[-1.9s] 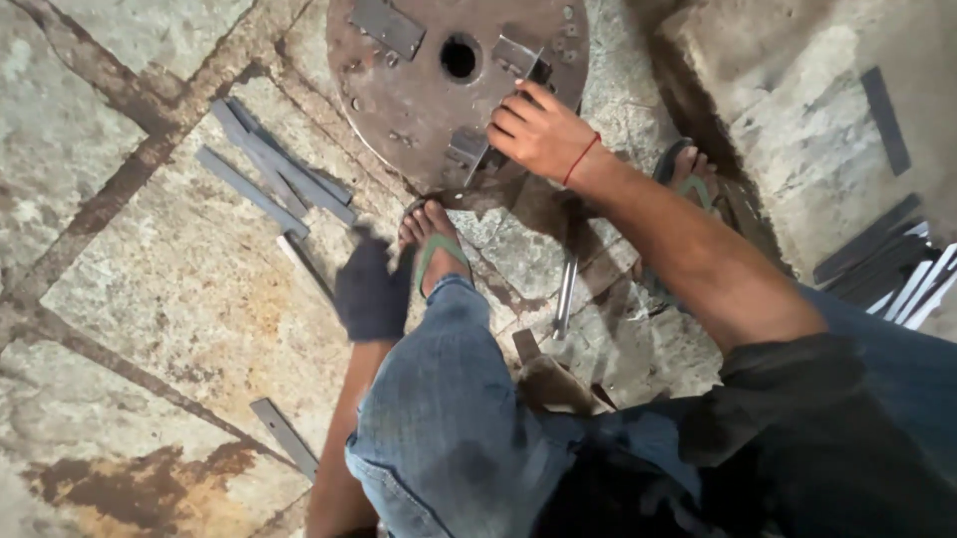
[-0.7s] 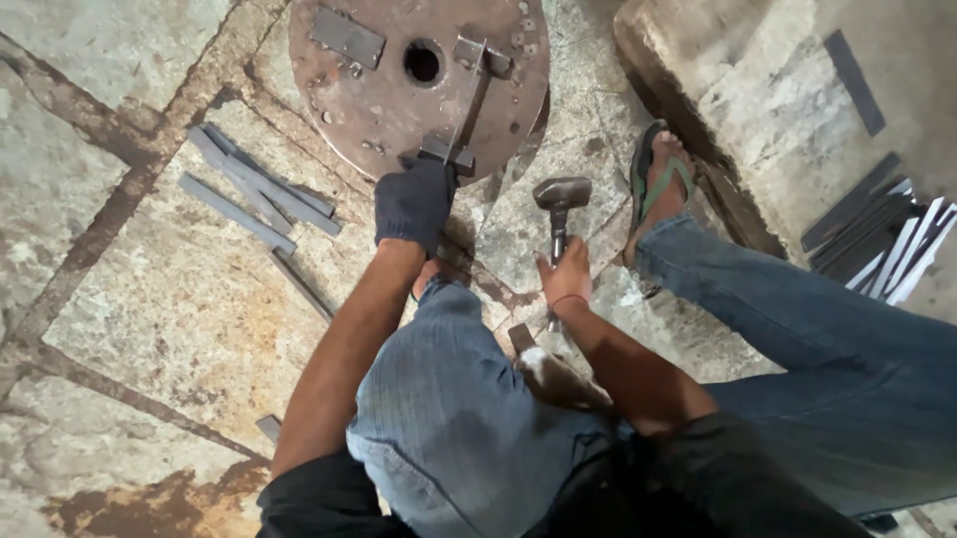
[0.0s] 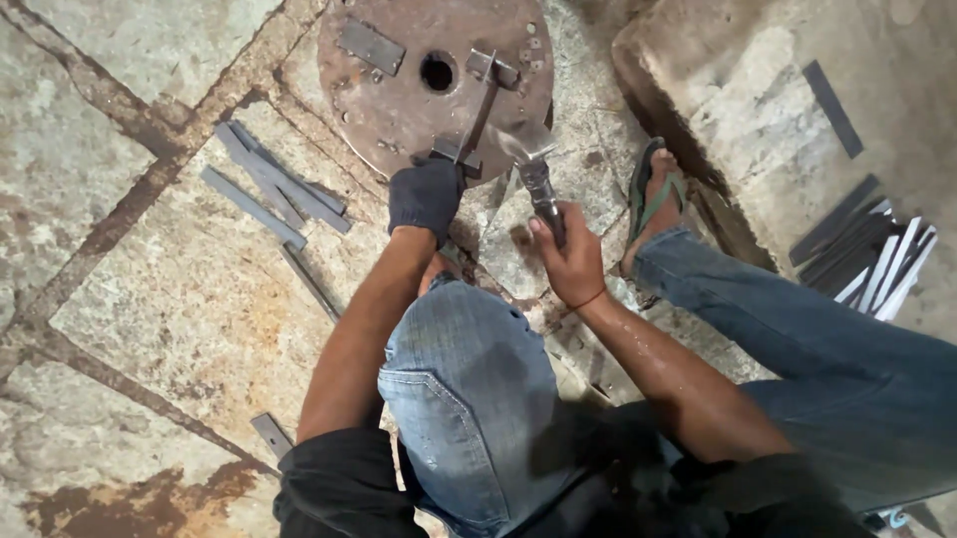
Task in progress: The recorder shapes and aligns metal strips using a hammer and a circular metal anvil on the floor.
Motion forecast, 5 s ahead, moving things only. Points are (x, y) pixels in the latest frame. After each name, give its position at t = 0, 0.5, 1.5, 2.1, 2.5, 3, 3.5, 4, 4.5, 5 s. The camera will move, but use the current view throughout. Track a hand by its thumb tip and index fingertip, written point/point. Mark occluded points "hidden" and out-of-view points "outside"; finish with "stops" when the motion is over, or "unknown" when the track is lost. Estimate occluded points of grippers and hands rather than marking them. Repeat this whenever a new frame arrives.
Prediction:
steel-handled hammer: (543, 199) (501, 173) (512, 133) (557, 131) (557, 116) (549, 125) (515, 154) (518, 175) (523, 145) (528, 159)
short flat grey metal strip: (478, 117) (474, 98) (476, 129) (480, 117) stops
right hand: (538, 221)/(552, 212) (500, 206)/(518, 192) (512, 167)/(535, 158) (537, 163)/(556, 154) (537, 144)/(557, 138) (538, 150)/(561, 142) (514, 178)/(538, 173) (507, 202)/(527, 198) (514, 172)/(535, 167) (520, 191)/(539, 189)

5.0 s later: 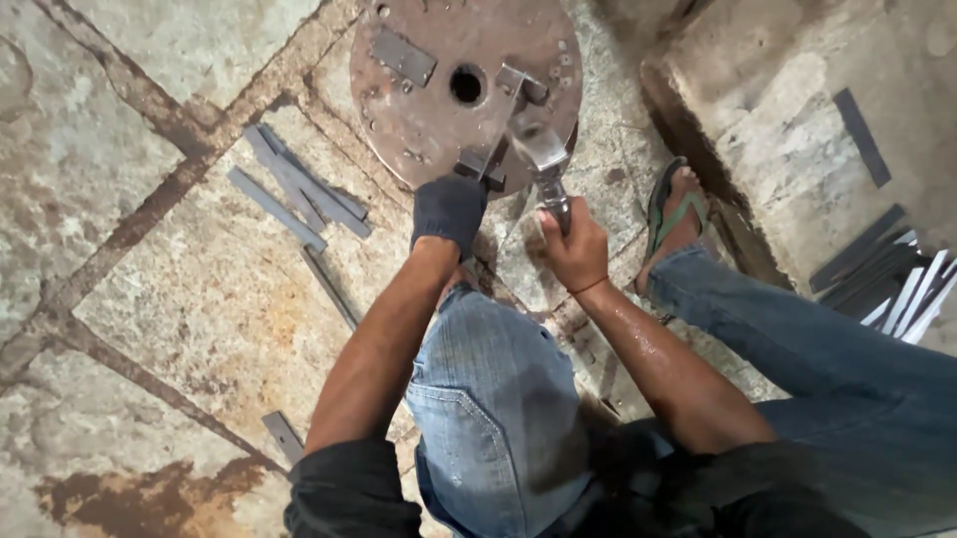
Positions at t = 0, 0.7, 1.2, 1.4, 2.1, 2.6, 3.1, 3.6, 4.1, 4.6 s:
steel-handled hammer: (550, 182) (555, 145) (598, 233) (596, 258) (569, 302) stops
short flat grey metal strip: (502, 138) (507, 140) (492, 147) (469, 159) (561, 138) (565, 171) (700, 44) (919, 178) outside (899, 303)
long steel straightedge bar: (353, 326) (353, 326) (353, 326) (353, 326) (353, 326) (353, 326) (356, 380) (57, 391) (794, 246) (855, 283)
left hand: (468, 192)/(465, 195) (472, 196)/(470, 201) (482, 205)/(471, 210) (476, 212)/(477, 220) (407, 224)/(379, 215) (347, 337)/(310, 338) (356, 371)/(345, 376) (245, 427)/(176, 425) (855, 308)/(808, 271) (908, 324)/(862, 299)
right hand: (543, 214)/(560, 213) (544, 175)/(569, 168) (583, 241)/(600, 241) (583, 259)/(603, 255) (544, 160)/(541, 159) (556, 183)/(561, 176) (679, 79)/(690, 79) (881, 236)/(897, 225) outside (901, 342)/(912, 294)

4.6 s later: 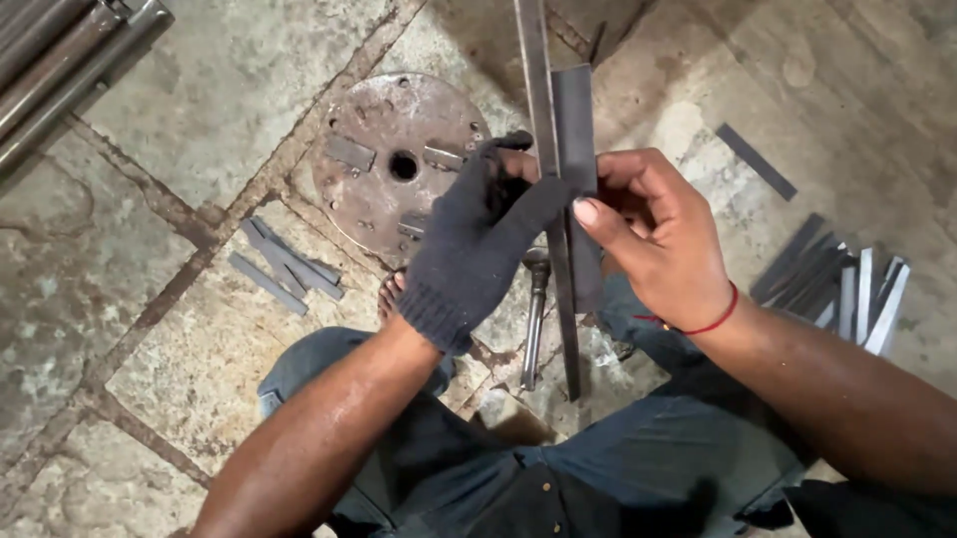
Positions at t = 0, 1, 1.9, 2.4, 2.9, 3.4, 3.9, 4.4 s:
short flat grey metal strip: (579, 187) (566, 192) (571, 196) (570, 197) (568, 200) stops
long steel straightedge bar: (550, 182) (540, 196) (545, 203) (548, 209) (544, 210) (536, 214) (539, 217) (541, 220)
left hand: (551, 187)/(537, 185) (545, 189)/(534, 190) (546, 188)/(536, 190) (546, 193)/(530, 195) (545, 195)/(533, 196) (535, 192)/(529, 203) (531, 189)/(523, 205) (534, 196)/(526, 211)
right hand: (587, 209)/(590, 181) (574, 205)/(575, 181) (584, 202)/(578, 180) (577, 203)/(576, 183) (578, 205)/(573, 189) stops

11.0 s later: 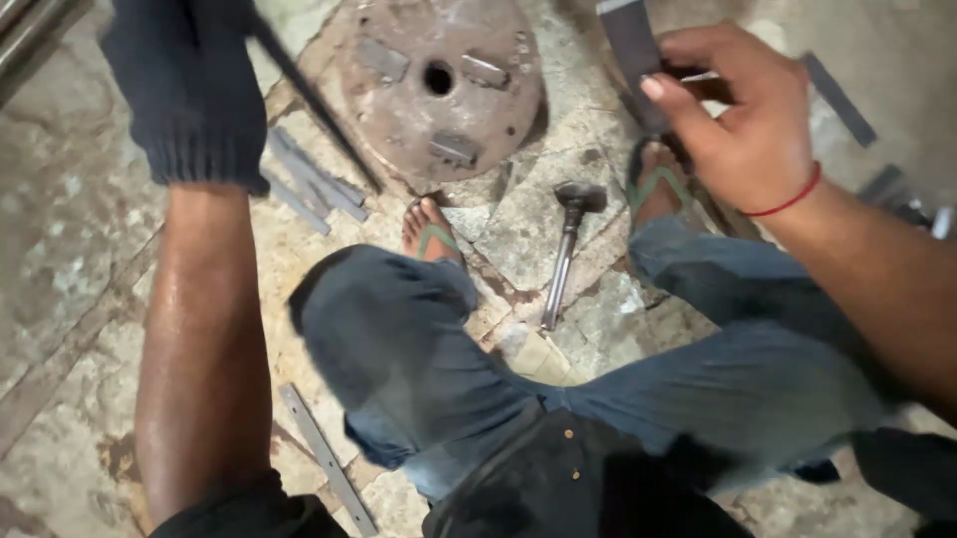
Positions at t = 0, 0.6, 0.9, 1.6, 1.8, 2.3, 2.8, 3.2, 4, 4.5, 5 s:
steel-handled hammer: (567, 250) (567, 250) (567, 250) (567, 250) (567, 250) (586, 257) (577, 235) (497, 184) (509, 142) (501, 176) (499, 187)
short flat grey metal strip: (640, 63) (495, 159) (481, 163) (482, 130) (483, 131) (493, 126) stops
long steel straightedge bar: (257, 30) (387, 360) (380, 337) stops
left hand: (214, 25)/(208, 23) (391, 346)/(383, 357) (381, 308)/(350, 311) (473, 173)/(450, 143) (474, 170)/(456, 144) (479, 170)/(463, 146) (480, 170)/(460, 143) (480, 166)/(454, 141) (479, 171)/(459, 146) (479, 162)/(461, 140) (475, 165)/(456, 138)
right hand: (660, 83)/(665, 56) (509, 147)/(485, 146) (494, 146)/(472, 142) (482, 153)/(472, 148) (483, 154)/(470, 147) (575, 268)/(602, 259) (570, 251)/(584, 255) (509, 210)/(527, 207) (518, 172)/(542, 172) (511, 205)/(533, 201) (508, 210)/(529, 206)

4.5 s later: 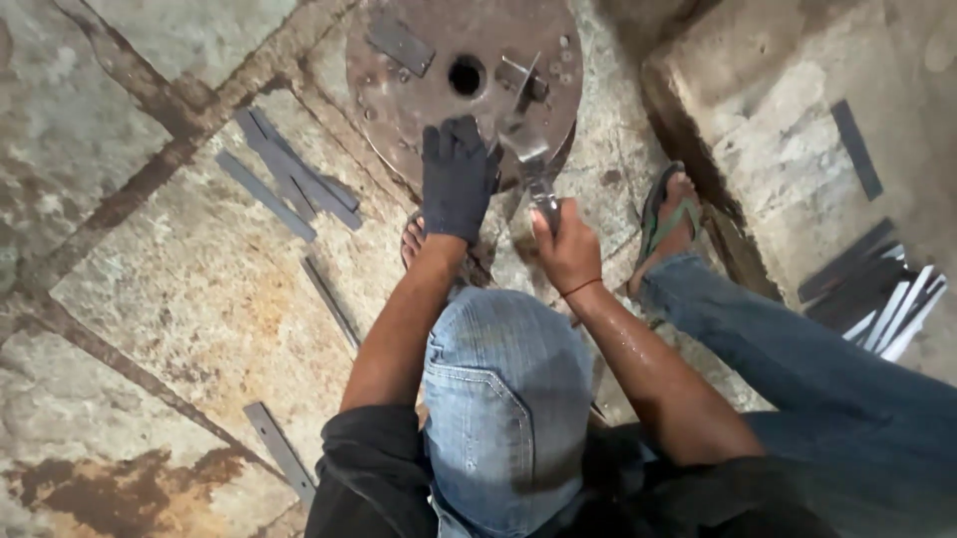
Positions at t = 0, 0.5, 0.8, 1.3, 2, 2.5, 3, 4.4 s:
steel-handled hammer: (538, 182) (534, 195) (540, 185) (558, 144) (551, 142) (567, 125) (584, 176) hidden
short flat grey metal strip: (513, 115) (515, 116) (510, 112) (506, 127) (504, 116) (506, 111) (509, 112) (566, 203)
long steel straightedge bar: (353, 339) (353, 339) (353, 339) (353, 339) (353, 339) (353, 339) (353, 339) (350, 392)
left hand: (494, 152)/(476, 122) (490, 155)/(471, 120) (488, 159)/(475, 135) (491, 159)/(476, 135) (490, 160)/(466, 125) (488, 162)/(467, 126) (488, 159)/(474, 133) (365, 380)/(319, 395)
right hand: (534, 210)/(555, 207) (529, 216)/(550, 211) (535, 208)/(554, 206) (555, 167)/(579, 166) (549, 175)/(573, 170) (555, 165)/(579, 162) (572, 202)/(588, 206) (572, 209)/(557, 217)

